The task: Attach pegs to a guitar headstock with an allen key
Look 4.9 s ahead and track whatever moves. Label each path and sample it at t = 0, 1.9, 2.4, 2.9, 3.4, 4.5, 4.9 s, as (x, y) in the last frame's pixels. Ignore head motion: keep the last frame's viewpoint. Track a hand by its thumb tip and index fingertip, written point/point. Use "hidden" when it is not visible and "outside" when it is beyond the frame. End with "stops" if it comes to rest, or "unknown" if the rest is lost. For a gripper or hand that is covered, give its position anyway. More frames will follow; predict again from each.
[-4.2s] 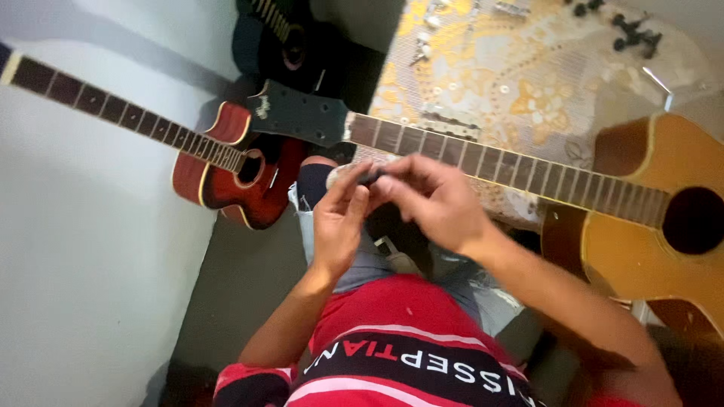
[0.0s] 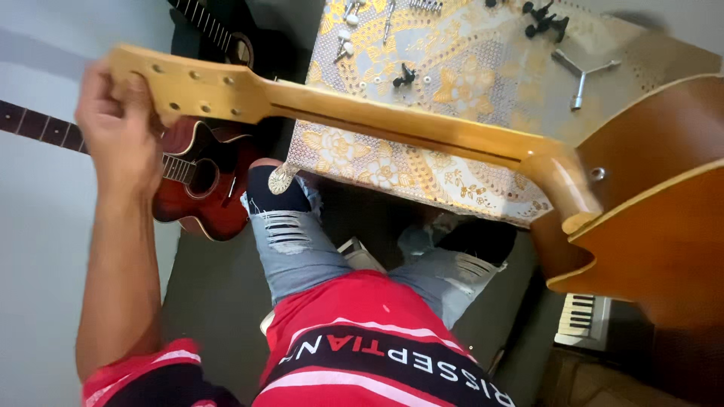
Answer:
honey-brown acoustic guitar: (622, 220) (568, 181) (561, 178) stops
black tuning peg: (404, 77) (404, 77) (404, 77) (397, 74) (284, 145) (246, 158) (241, 158)
thin metal allen key: hidden hidden hidden hidden (296, 153) (272, 150) (277, 141)
left hand: (134, 68)/(131, 65) (220, 126)/(224, 119) (214, 176)/(230, 162) (227, 176)/(234, 164) (242, 178)/(224, 163) (249, 173)/(243, 164) (245, 170)/(235, 160)

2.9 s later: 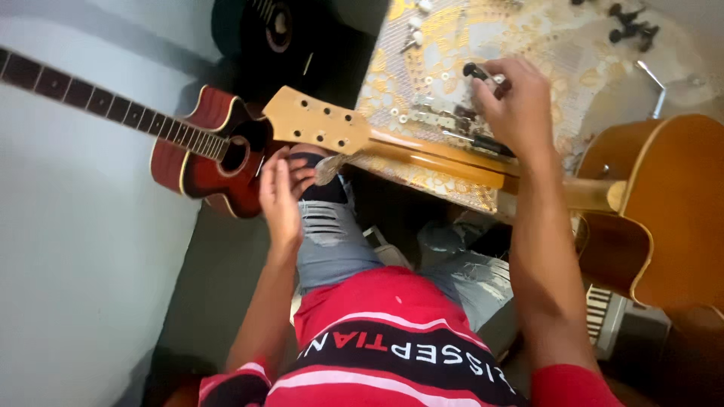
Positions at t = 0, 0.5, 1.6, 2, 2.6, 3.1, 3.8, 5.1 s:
black tuning peg: (477, 72) (354, 141) (309, 150) (305, 150) (318, 143) (316, 125) (300, 103) (302, 103)
thin metal allen key: hidden (366, 151) (341, 145) (346, 135) (355, 121) (335, 96) (305, 59) (297, 41)
left hand: (281, 164)/(286, 151) (303, 171)/(287, 154) (309, 165)/(302, 155) (305, 162)/(296, 150) (328, 161)/(317, 150) (289, 167)/(283, 155) (273, 115)/(277, 101) (292, 103)/(293, 94)
right hand: (476, 83)/(479, 70) (364, 151)/(358, 132) (319, 157)/(310, 135) (313, 149)/(306, 131) (327, 145)/(318, 123) (316, 129)/(316, 108) (303, 92)/(292, 98) (298, 96)/(292, 86)

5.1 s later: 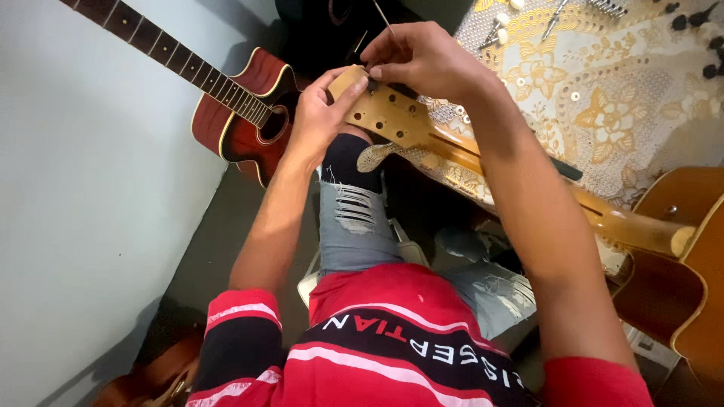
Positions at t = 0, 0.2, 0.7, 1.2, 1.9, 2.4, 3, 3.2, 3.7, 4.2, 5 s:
thin metal allen key: (382, 16) (382, 14) (396, 28) (397, 29) (408, 47) (394, 96) (393, 94) (387, 93) hidden hidden hidden
left hand: (364, 81)/(364, 71) (365, 82)/(362, 75) (364, 83)/(359, 86) (364, 83)/(356, 84) (369, 85)/(363, 65) (369, 84)/(362, 65) (368, 84)/(363, 68) (371, 82)/(364, 64) (370, 84)/(363, 69) (372, 83)/(361, 76) (371, 82)/(361, 78)
right hand: (370, 75)/(365, 63) (368, 73)/(363, 62) (375, 72)/(374, 61) (371, 65)/(367, 58) (423, 86)/(418, 61) (413, 97)/(420, 93) (412, 97)/(417, 93) (405, 92)/(410, 88) (373, 71)/(382, 72) (389, 80)/(386, 69) (390, 82)/(373, 65)

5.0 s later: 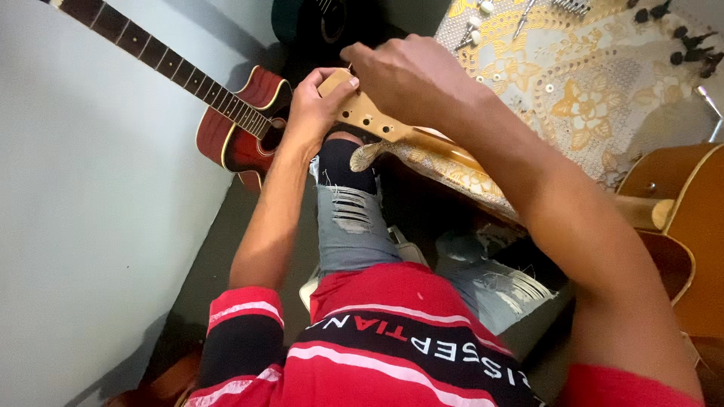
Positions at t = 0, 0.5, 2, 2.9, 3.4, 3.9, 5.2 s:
thin metal allen key: hidden hidden hidden hidden (645, 30) hidden (590, 44)
left hand: (356, 81)/(348, 79) (355, 82)/(347, 77) (354, 85)/(348, 80) (356, 85)/(348, 72) (371, 84)/(364, 61) (373, 86)/(363, 61) (463, 102)/(464, 69)
right hand: (371, 78)/(356, 64) (367, 83)/(355, 69) (369, 86)/(358, 78) (378, 85)/(374, 72) (636, 54)/(636, 37) unknown

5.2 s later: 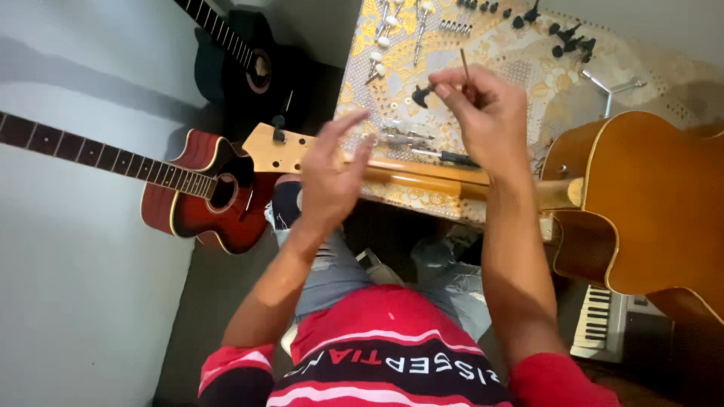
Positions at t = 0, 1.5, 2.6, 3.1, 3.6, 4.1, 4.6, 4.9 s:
black tuning peg: (423, 95) (355, 161) (268, 168) (272, 167) (270, 166) (268, 165) (313, 170) (317, 158)
thin metal allen key: (465, 68) (395, 134) (357, 156) (358, 158) (359, 158) (359, 159) (328, 159) (342, 136)
left hand: (369, 139)/(362, 110) (357, 175)/(340, 157) (278, 173)/(263, 161) (280, 172)/(266, 158) (260, 171)/(263, 162) (279, 170)/(264, 158) (319, 173)/(301, 170) (325, 178)/(313, 173)
right hand: (438, 86)/(432, 80) (363, 162)/(361, 151) (348, 171)/(342, 161) (348, 172)/(341, 162) (349, 172)/(342, 161) (351, 173)/(345, 164) (321, 176)/(313, 167) (327, 170)/(322, 162)

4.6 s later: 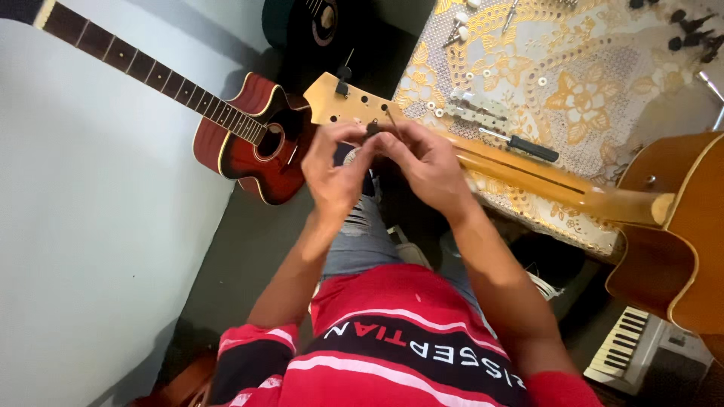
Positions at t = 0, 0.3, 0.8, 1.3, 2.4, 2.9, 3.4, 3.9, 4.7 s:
black tuning peg: (374, 131) (378, 119) (395, 101) (387, 102) (391, 99) (392, 100) (389, 101) (382, 104) (378, 104)
thin metal allen key: (393, 122) (411, 100) (415, 74) (373, 76) hidden (621, 34) hidden hidden (407, 106)
left hand: (380, 135)/(364, 128) (386, 141)/(375, 133) (352, 146)/(333, 128) (358, 122)/(300, 115) (381, 108)/(365, 96) (381, 110)/(363, 98) (379, 113)/(361, 100) (380, 114)/(359, 106) (362, 140)/(325, 130)
right hand: (381, 139)/(375, 128) (387, 134)/(383, 125) (405, 101)/(398, 94) (394, 94)/(392, 99) (559, 27)/(543, 24) (613, 45)/(626, 33) outside outside (388, 125)/(384, 115)

